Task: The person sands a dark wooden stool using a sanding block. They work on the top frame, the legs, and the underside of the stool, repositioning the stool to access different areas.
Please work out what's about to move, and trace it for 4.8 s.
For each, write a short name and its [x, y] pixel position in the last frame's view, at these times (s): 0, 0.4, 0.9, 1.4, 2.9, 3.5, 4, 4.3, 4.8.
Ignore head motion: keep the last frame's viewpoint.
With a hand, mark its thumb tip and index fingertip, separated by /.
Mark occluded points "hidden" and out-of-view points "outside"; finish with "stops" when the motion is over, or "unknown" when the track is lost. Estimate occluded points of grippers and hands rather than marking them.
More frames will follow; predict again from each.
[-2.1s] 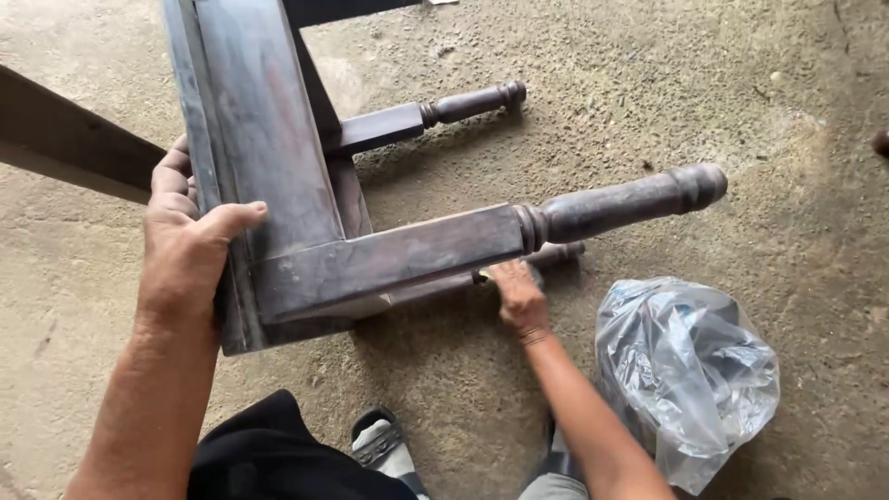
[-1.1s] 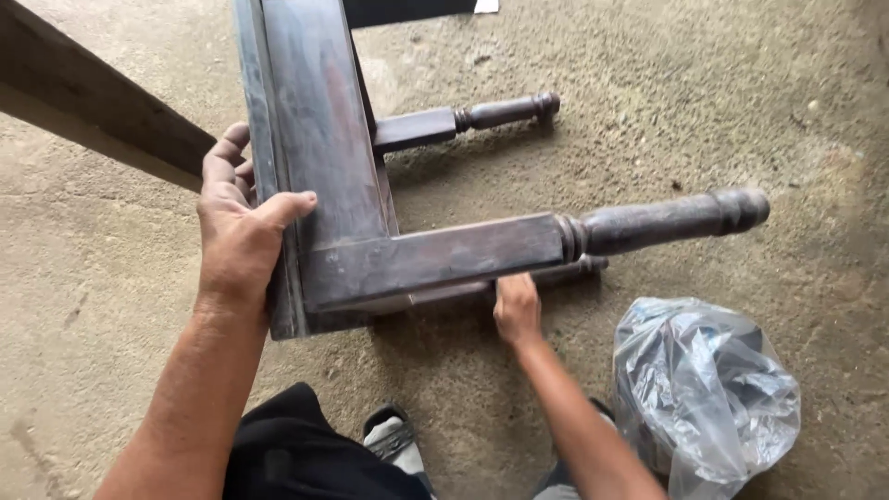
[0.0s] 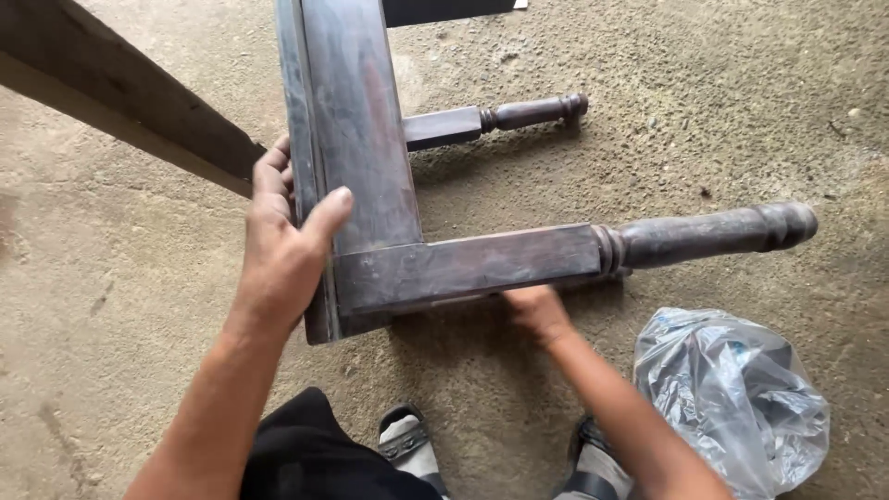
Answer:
dark wooden stool: [403, 187] [400, 158] [396, 135] [387, 54] outside outside outside outside outside
yellow and grey sanding block: hidden [580, 271] [605, 157] outside outside outside outside outside outside
left hand: [355, 204]/[290, 129] [382, 315]/[322, 219] [353, 257]/[301, 163] outside outside outside outside outside outside
right hand: [514, 292]/[499, 281] [606, 277]/[590, 259] [668, 193]/[649, 194] outside outside outside outside outside outside

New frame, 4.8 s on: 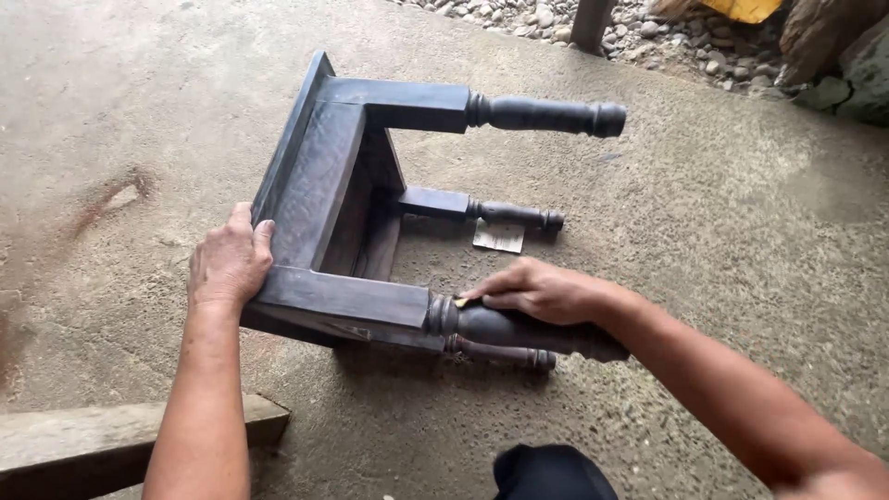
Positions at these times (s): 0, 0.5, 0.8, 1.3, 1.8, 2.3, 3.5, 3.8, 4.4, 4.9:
yellow and grey sanding block: [472, 301] [511, 320] [555, 301] [518, 356] [471, 350] [472, 349] hidden hidden [448, 350] [421, 344]
left hand: [270, 224]/[252, 218] [272, 221]/[252, 211] [268, 214]/[248, 204] [269, 216]/[250, 205] [267, 218]/[250, 205] [274, 219]/[252, 206] [275, 222]/[260, 194] [275, 222]/[260, 195] [278, 220]/[266, 192] [283, 216]/[265, 188]
right hand: [498, 305]/[471, 302] [531, 349]/[494, 334] [554, 315]/[529, 303] [518, 372]/[499, 352] [491, 357]/[473, 341] [479, 354]/[469, 343] [468, 349]/[467, 343] [466, 341]/[467, 329] [453, 360]/[447, 341] [424, 349]/[408, 331]

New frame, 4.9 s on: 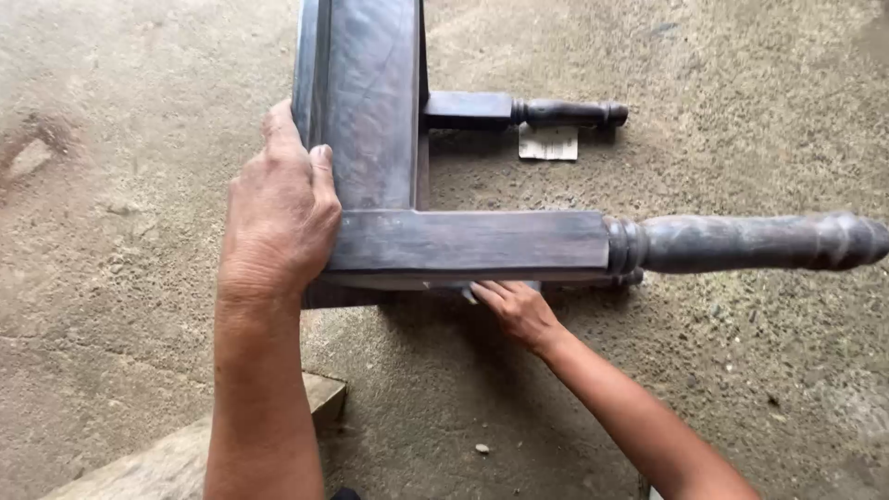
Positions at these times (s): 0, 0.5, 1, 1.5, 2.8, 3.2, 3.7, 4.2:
dark wooden stool: [417, 160] [420, 162] [422, 161] [427, 164] [427, 155] [430, 140] [428, 152] [425, 151]
yellow and grey sanding block: [483, 292] [442, 292] [459, 290] [437, 279] [425, 288] [422, 278] [428, 283] [487, 281]
left hand: [321, 147]/[280, 105] [323, 150]/[288, 99] [322, 150]/[289, 105] [326, 149]/[303, 104] [324, 153]/[301, 101] [322, 137]/[303, 89] stops
right hand: [487, 298]/[466, 279] [465, 307]/[445, 284] [449, 305]/[438, 281] [439, 287]/[438, 272] [421, 307]/[422, 286] [427, 295]/[424, 276] [434, 292]/[432, 271] [468, 274]/[454, 259]

